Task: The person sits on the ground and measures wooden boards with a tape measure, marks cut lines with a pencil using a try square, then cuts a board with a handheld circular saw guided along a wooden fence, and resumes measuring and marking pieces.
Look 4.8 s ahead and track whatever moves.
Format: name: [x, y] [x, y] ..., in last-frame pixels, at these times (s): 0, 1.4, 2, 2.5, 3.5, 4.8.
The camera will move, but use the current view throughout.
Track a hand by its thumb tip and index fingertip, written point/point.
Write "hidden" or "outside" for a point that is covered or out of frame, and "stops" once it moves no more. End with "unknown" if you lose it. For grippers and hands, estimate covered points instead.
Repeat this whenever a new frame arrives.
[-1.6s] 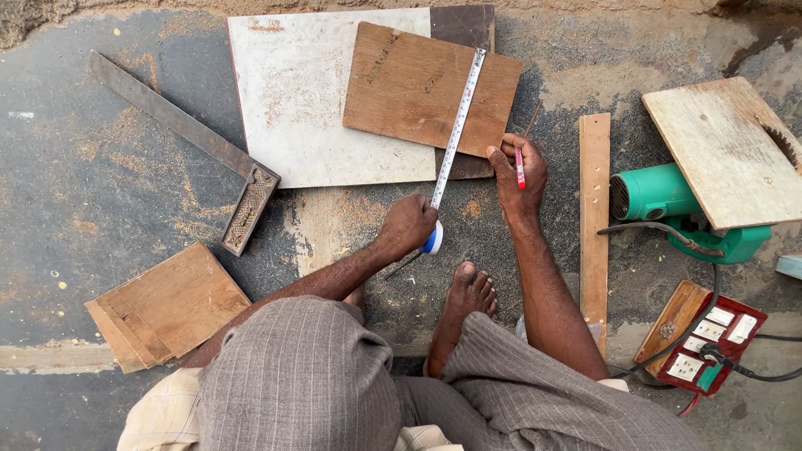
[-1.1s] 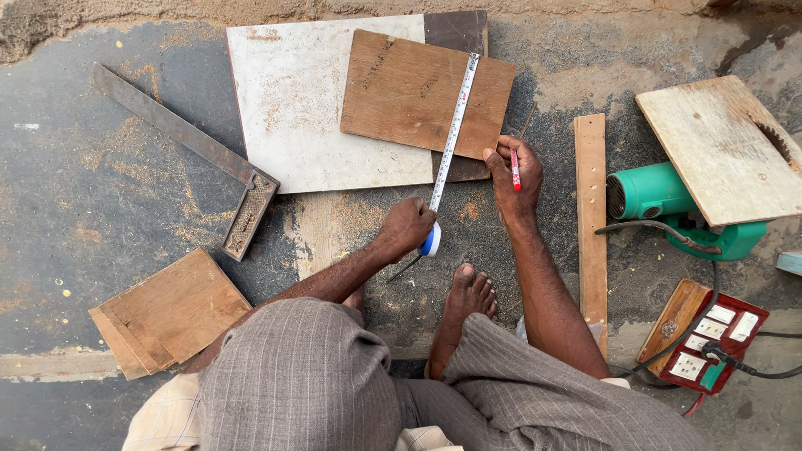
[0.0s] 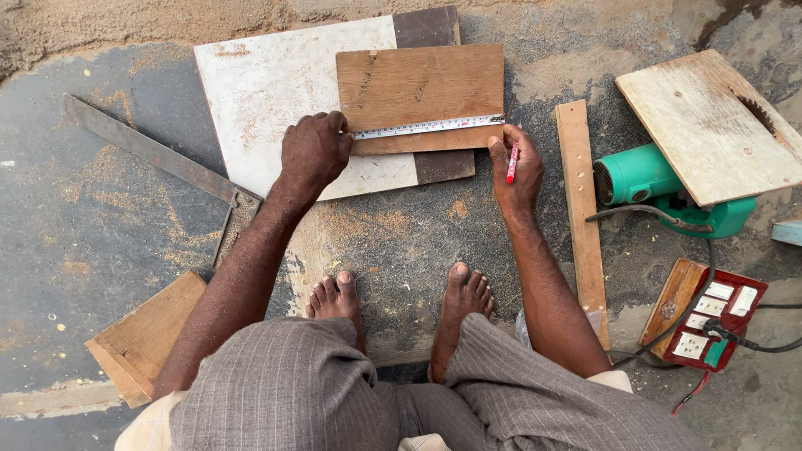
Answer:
red and pink pencil: [513, 162] [500, 154] [500, 148] [457, 147] [438, 152] [398, 156]
right hand: [488, 140]/[504, 130] [472, 140]/[474, 134] [473, 139]/[471, 128] [428, 140]/[430, 133] [408, 145]/[411, 136] [381, 153]/[378, 139]

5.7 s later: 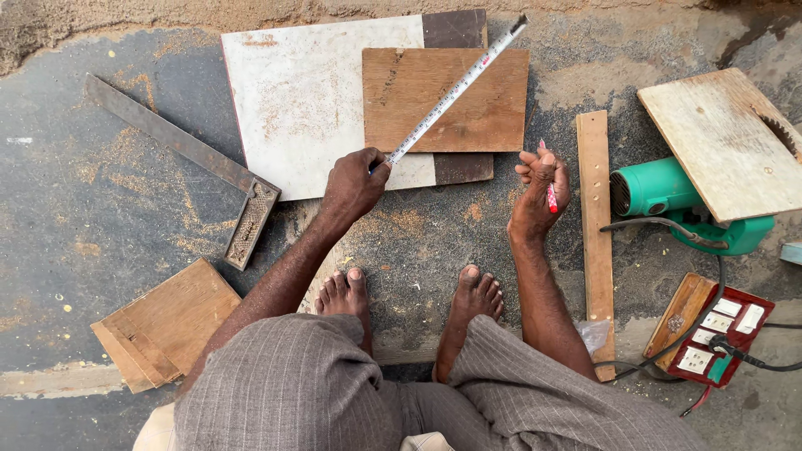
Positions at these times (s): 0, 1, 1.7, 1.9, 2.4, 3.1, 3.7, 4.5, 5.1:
brown rectangular plywood board: [445, 100] [445, 100] [445, 100] [445, 100] [445, 100] [445, 100] [445, 100] [445, 100] [437, 159]
blue and white tape measure: [373, 168] [351, 111] [350, 107] [350, 106] [350, 106] [352, 105] [351, 104] [356, 259] [397, 223]
red and pink pencil: [549, 182] [468, 300] [469, 299] [468, 298] [468, 296] [470, 296] [469, 296] [547, 73] [544, 210]
left hand: [388, 166]/[382, 172] [358, 114]/[357, 112] [364, 112]/[356, 110] [365, 112]/[355, 109] [366, 111]/[355, 108] [365, 111]/[354, 107] [364, 110]/[355, 105] [375, 255]/[375, 253] [405, 182]/[407, 176]
right hand: [551, 159]/[539, 149] [457, 294]/[453, 284] [459, 293]/[455, 280] [460, 293]/[455, 281] [459, 289]/[453, 279] [461, 288]/[455, 279] [461, 288]/[455, 277] [527, 69]/[533, 57] [510, 193]/[515, 164]

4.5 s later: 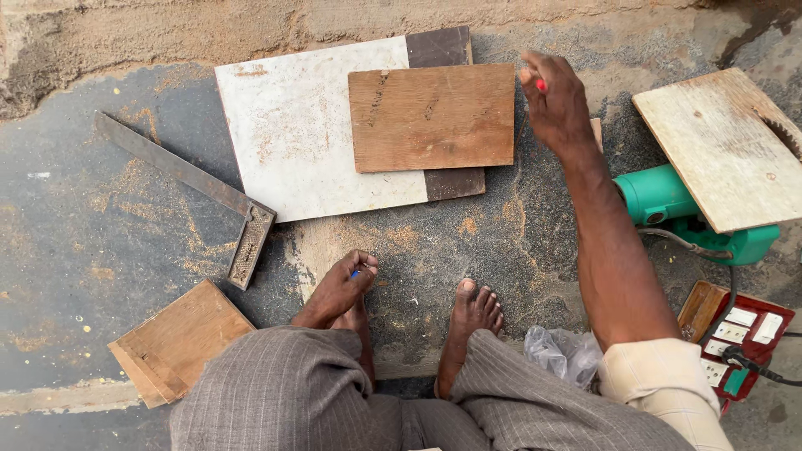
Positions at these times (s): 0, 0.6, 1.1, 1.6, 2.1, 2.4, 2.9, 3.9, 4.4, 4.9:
brown rectangular plywood board: [432, 118] [424, 176] [430, 147] [456, 106] [451, 101] stops
blue and white tape measure: [356, 273] [395, 237] [381, 234] [404, 245] [430, 257] [533, 220] [526, 191] [539, 183] [531, 178] [516, 180]
red and pink pencil: [538, 81] [535, 222] [527, 228] [506, 204] [450, 237] [543, 185] [527, 154] [549, 143] [533, 138] [515, 143]
left hand: [375, 269]/[375, 266] [401, 197]/[404, 188] [394, 210]/[379, 178] [405, 214]/[409, 202] [431, 227]/[430, 216] [414, 187]/[403, 184] [404, 178]/[399, 176] [409, 187]/[403, 181] [414, 192]/[416, 177] [446, 214]/[453, 177]
right hand: [516, 78]/[523, 65] [502, 205]/[504, 178] [496, 217]/[509, 190] [496, 181]/[511, 174] [429, 251]/[426, 216] [506, 202]/[512, 199] [500, 177]/[503, 174] [513, 165]/[525, 167] [504, 165]/[519, 162] [491, 165]/[506, 168]

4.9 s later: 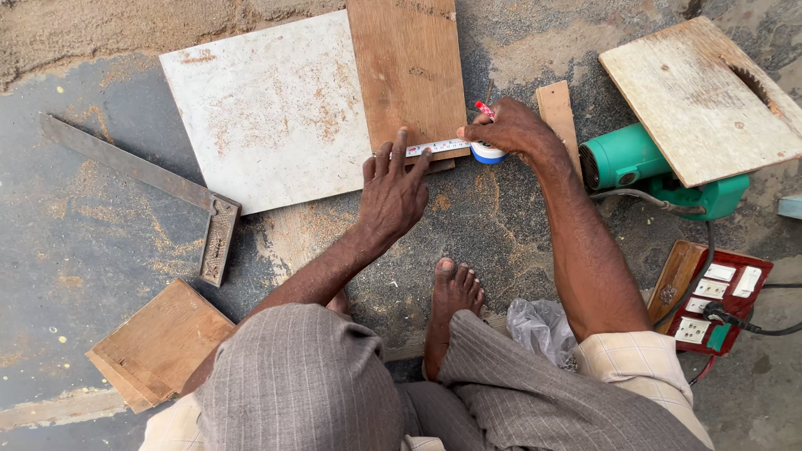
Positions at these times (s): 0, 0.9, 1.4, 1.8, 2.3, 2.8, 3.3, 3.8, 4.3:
blue and white tape measure: [487, 150] [479, 145] [492, 145] [490, 143] [492, 143] [492, 142] [489, 136] [494, 23] outside
red and pink pencil: [485, 111] [509, 148] [496, 136] [493, 133] [496, 132] [496, 129] [503, 138] [517, 23] outside
left hand: [419, 190]/[422, 151] [441, 204]/[461, 143] [443, 197]/[464, 138] [443, 190]/[465, 136] [443, 187]/[466, 134] [444, 188]/[467, 134] [442, 188]/[465, 138] [459, 113]/[448, 66] [484, 78]/[456, 26]
right hand: [462, 136]/[478, 139] [481, 148]/[488, 138] [474, 139]/[472, 131] [474, 136]/[468, 130] [475, 134]/[474, 126] [473, 133]/[472, 126] [477, 137]/[489, 125] [484, 24]/[492, 24] outside

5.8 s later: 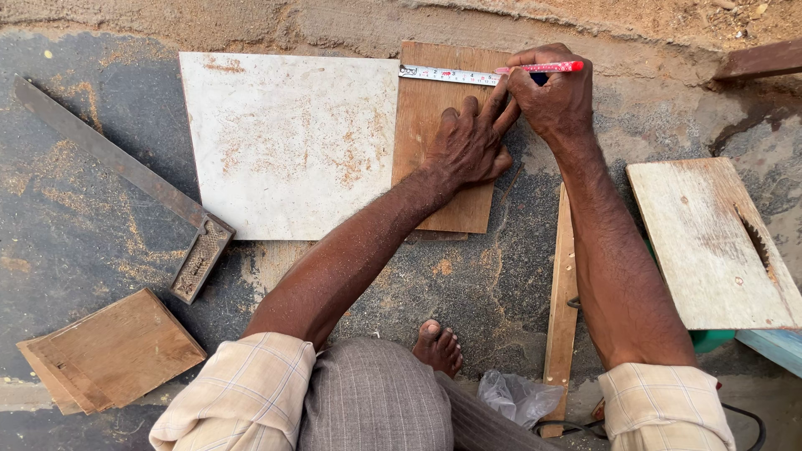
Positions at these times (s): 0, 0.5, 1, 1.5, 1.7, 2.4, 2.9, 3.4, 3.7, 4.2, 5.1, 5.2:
blue and white tape measure: [536, 78] [536, 77] [537, 73] [538, 75] [539, 101] [469, 360] stops
red and pink pencil: [541, 68] [542, 67] [552, 66] [555, 68] [562, 100] [554, 362] [503, 295] [453, 323] [500, 353] [574, 440] [436, 277] [439, 276]
long wooden strip with holes: [563, 307] [563, 307] [563, 307] [563, 307] [563, 307] [545, 294] [465, 210] [403, 190] [397, 193] [378, 204] [441, 205] [442, 206]
small clear plastic bag: [538, 398] [538, 398] [538, 398] [538, 398] [538, 398] [538, 398] [538, 398] [446, 306] [477, 325] [550, 430] [547, 412] [547, 412]
left hand: [501, 147]/[524, 84] [503, 145]/[527, 81] [503, 145]/[528, 80] [503, 145]/[527, 81] [494, 160]/[511, 107] [412, 269]/[434, 244] [478, 189]/[462, 170] [432, 134]/[401, 55] [424, 133]/[388, 61] [393, 126]/[361, 65] [467, 160]/[460, 94] [468, 159]/[459, 95]
right hand: [517, 70]/[515, 63] [517, 70]/[515, 63] [517, 75]/[530, 56] [516, 74]/[531, 58] [519, 95]/[533, 79] [524, 349]/[559, 342] [463, 294]/[507, 278] [425, 333]/[455, 306] [500, 356]/[496, 333] [561, 443]/[577, 428] [408, 273]/[444, 250] [411, 272]/[446, 249]

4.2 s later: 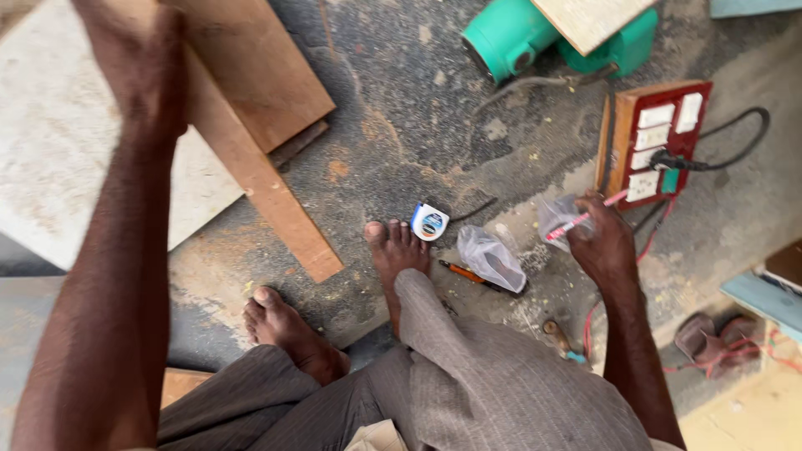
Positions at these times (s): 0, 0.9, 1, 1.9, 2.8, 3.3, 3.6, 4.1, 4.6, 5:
red and pink pencil: [586, 215] [353, 156] [354, 153] [354, 148] [353, 145] [355, 145] [364, 154] [367, 162] [432, 172] [441, 171]
long wooden strip with holes: [219, 125] [266, 76] [268, 77] [270, 71] [265, 70] [272, 72] [263, 60] [236, 32] [228, 9] [234, 14]
small clear plastic bag: [563, 220] [544, 208] stops
left hand: [160, 24]/outside outside outside outside outside [270, 23]/outside [293, 95]/outside [300, 109]/outside [309, 122]/outside [312, 121]/outside
right hand: [574, 226]/[582, 204] [313, 172]/[335, 124] [313, 169]/[337, 121] [329, 149]/[333, 118] [328, 145]/[333, 114] [330, 144]/[332, 113] [338, 153]/[338, 121] [341, 163]/[344, 135] [411, 164]/[427, 174] [595, 153]/[585, 161]

